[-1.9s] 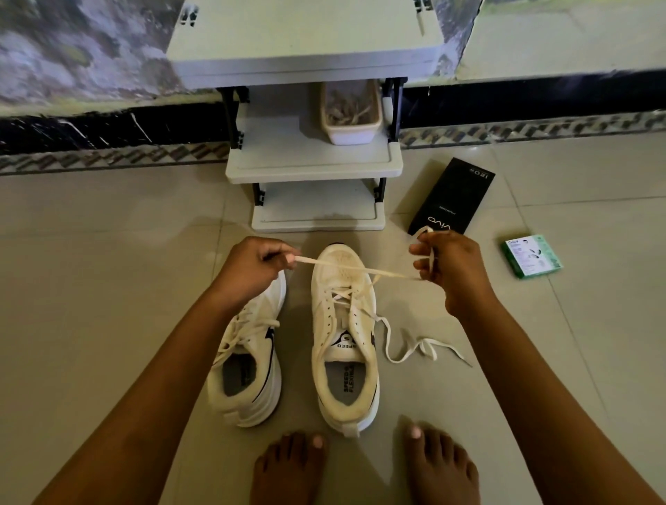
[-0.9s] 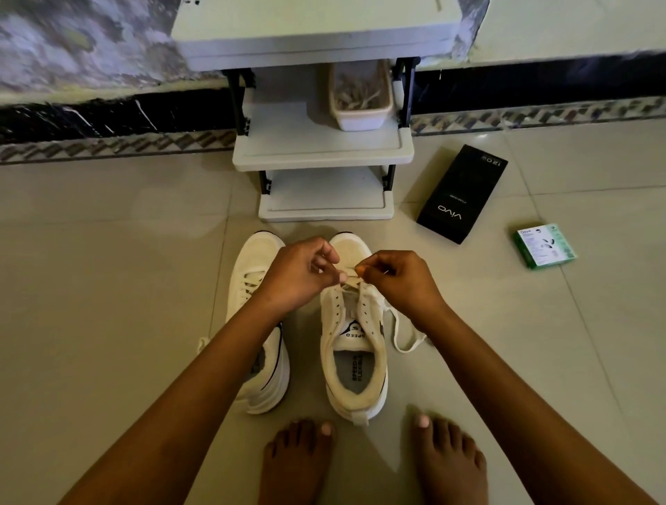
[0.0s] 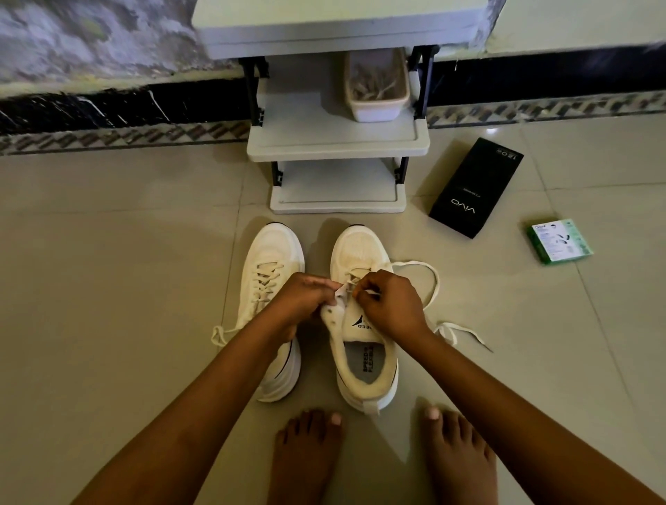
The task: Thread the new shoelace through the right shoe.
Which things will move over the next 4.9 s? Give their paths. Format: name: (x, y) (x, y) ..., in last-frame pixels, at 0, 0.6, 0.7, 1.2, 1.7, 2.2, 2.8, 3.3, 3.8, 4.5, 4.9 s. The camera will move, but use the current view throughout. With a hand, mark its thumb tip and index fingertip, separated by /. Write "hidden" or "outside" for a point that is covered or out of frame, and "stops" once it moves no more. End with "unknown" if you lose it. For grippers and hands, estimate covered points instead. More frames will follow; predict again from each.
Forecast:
white shoelace: (358, 276) (358, 278) (360, 279) (362, 282) (360, 281) (356, 280) (356, 282) (353, 284) (355, 278) (363, 276) (372, 280)
left hand: (334, 300)/(345, 286) (342, 284)/(345, 286) (336, 273)/(339, 275) (344, 280)/(340, 283) (352, 278)/(349, 267) (328, 252)/(323, 236) (324, 249)/(329, 249) (321, 243)/(327, 250) (338, 268)/(339, 278) (347, 274)/(356, 275) (364, 285)/(370, 286)
right hand: (357, 286)/(354, 290) (356, 288)/(362, 269) (354, 289)/(363, 255) (355, 296)/(363, 258) (355, 294)/(363, 257) (354, 296)/(363, 258) (359, 298)/(362, 263) (360, 300)/(363, 263) (357, 302)/(363, 259) (366, 299)/(375, 290) (389, 301)/(378, 299)

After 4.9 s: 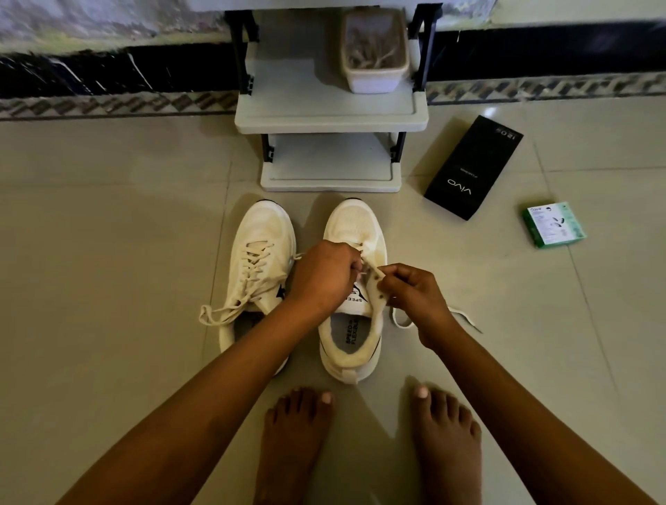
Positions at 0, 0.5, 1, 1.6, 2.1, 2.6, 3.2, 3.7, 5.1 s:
white shoelace: (365, 260) (365, 264) (363, 259) (350, 255) (369, 255) (348, 258) (349, 259) (351, 261) (355, 264)
left hand: (357, 266)/(363, 266) (358, 265)/(363, 265) (356, 271)/(359, 264) (353, 277)/(335, 232) (352, 275)/(338, 233) (352, 295)/(337, 237) (354, 296)/(337, 236) (353, 294)/(338, 238) (361, 297)/(343, 237)
right hand: (382, 282)/(371, 279) (368, 278)/(362, 263) (368, 268)/(366, 269) (369, 253)/(365, 253) (387, 212)/(374, 228) (355, 264)/(366, 272) (374, 231)/(371, 247) (359, 264)/(367, 261) (369, 271)/(377, 273)

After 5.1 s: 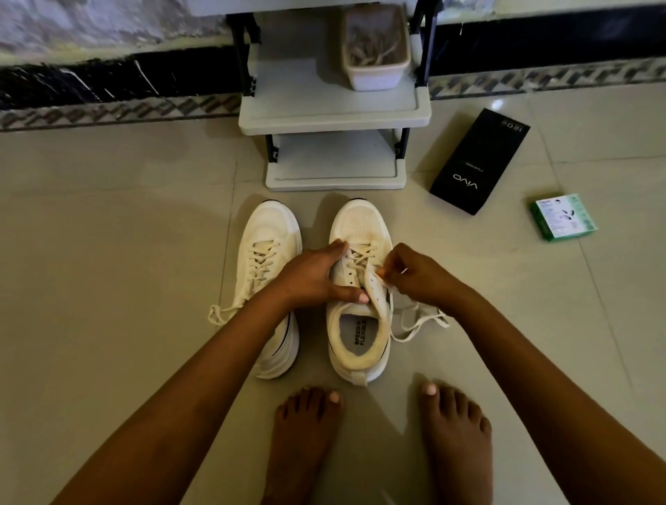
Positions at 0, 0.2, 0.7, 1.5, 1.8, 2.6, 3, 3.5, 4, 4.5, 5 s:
white shoelace: (361, 261) (367, 261) (390, 244) (379, 255) (360, 252) stops
left hand: (367, 295)/(349, 235) (370, 294)/(351, 235) (395, 249)/(396, 223) (329, 243)/(345, 233) (357, 254)/(353, 235) (334, 280)/(344, 263) (339, 277)/(346, 264) (306, 217)/(314, 224) (339, 249)/(344, 260) (350, 266)/(349, 263) (329, 236)/(330, 213)
right hand: (375, 268)/(383, 271) (386, 247)/(386, 258) (430, 152)/(392, 157) (434, 244)/(437, 234) (365, 251)/(359, 236) (360, 267)/(361, 268) (353, 264)/(354, 264) (350, 269)/(367, 235) (354, 275)/(370, 238) stops

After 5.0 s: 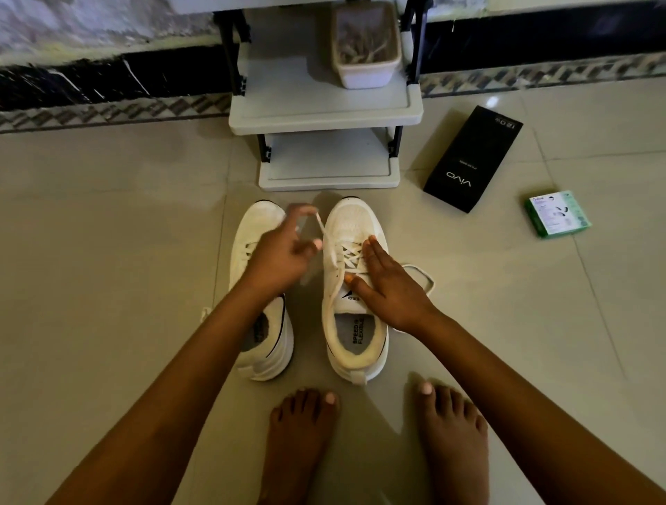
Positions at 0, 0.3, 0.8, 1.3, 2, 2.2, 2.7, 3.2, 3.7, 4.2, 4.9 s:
white shoelace: (351, 256) (351, 256) (352, 256) (354, 255) (369, 266) (368, 264) (369, 264) (370, 257) (370, 253) (379, 262) (364, 266)
white sneaker: (355, 289) (356, 290) (354, 288) (360, 285) (360, 287) (360, 287) (359, 287) (360, 287) (368, 285) (361, 288) (358, 290)
left hand: (321, 236)/(323, 213) (329, 242)/(336, 252) (331, 237)/(340, 240) (313, 243)/(327, 246) (370, 274)/(365, 270) (365, 273)/(359, 267) (365, 269)/(360, 264) (367, 271)/(362, 266) (366, 307)/(357, 249) (378, 299)/(371, 250) (359, 302)/(355, 250)
right hand: (348, 276)/(364, 236) (348, 276)/(364, 235) (366, 271)/(375, 271) (371, 249)/(390, 237) (378, 281)/(374, 275) (378, 280)/(373, 274) (375, 281)/(368, 270) (381, 275)/(373, 269) (406, 244)/(398, 250) (404, 254)/(399, 251) (386, 264)/(381, 269)

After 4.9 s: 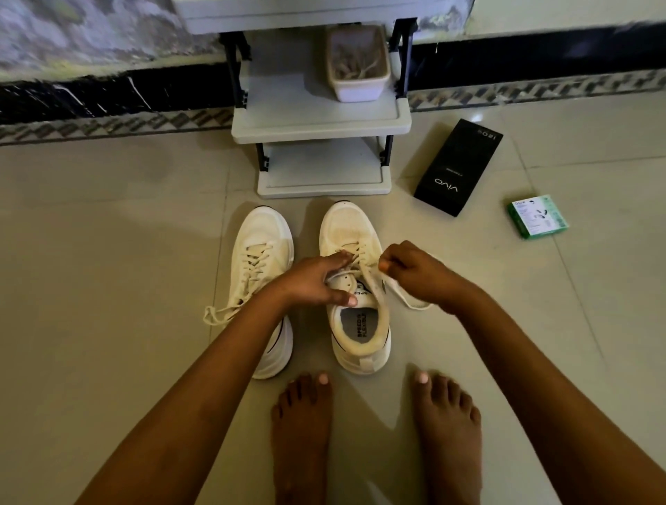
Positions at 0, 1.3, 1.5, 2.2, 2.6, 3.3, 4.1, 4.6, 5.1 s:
white shoelace: (360, 264) (353, 263) (361, 262) (360, 263) (368, 257) (368, 244) (370, 261) (353, 264) (350, 259)
left hand: (356, 299)/(350, 251) (359, 300)/(345, 252) (358, 299)/(346, 252) (358, 298)/(346, 251) (359, 297)/(346, 250) (329, 237)/(336, 256) (304, 253)/(319, 249) (350, 250)/(357, 244) (343, 285)/(342, 270)
right hand: (380, 262)/(376, 267) (367, 268)/(376, 272) (377, 240)/(374, 252) (377, 272)/(374, 260) (378, 234)/(370, 234) (422, 206)/(410, 205) (427, 228)/(424, 232) (352, 254)/(348, 252) (357, 268)/(353, 263)

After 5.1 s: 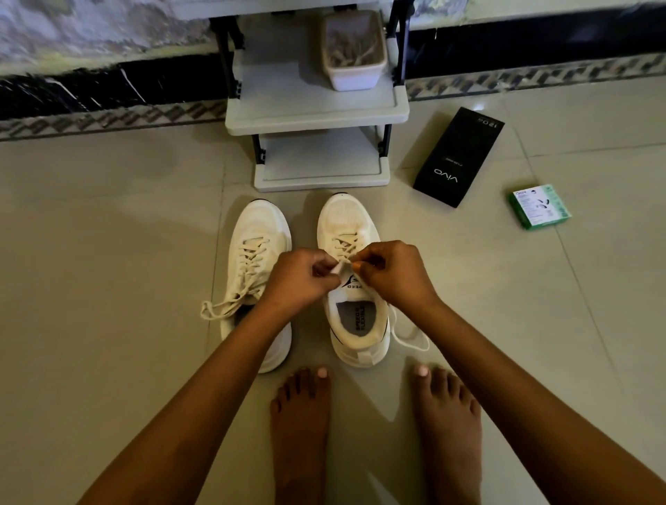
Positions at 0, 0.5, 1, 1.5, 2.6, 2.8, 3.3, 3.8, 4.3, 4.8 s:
left hand: (341, 278)/(340, 263) (330, 275)/(335, 268) (326, 278)/(333, 268) (330, 261)/(339, 262) (338, 264)/(338, 266) (338, 268)/(344, 257) (329, 257)/(336, 262) (341, 264)/(332, 268) (331, 250)/(326, 234) (343, 245)/(347, 246)
right hand: (355, 261)/(351, 256) (350, 263)/(348, 259) (347, 260)/(350, 266) (347, 259)/(353, 269) (351, 270)/(357, 245) (354, 268)/(356, 243) (347, 275)/(358, 241) stops

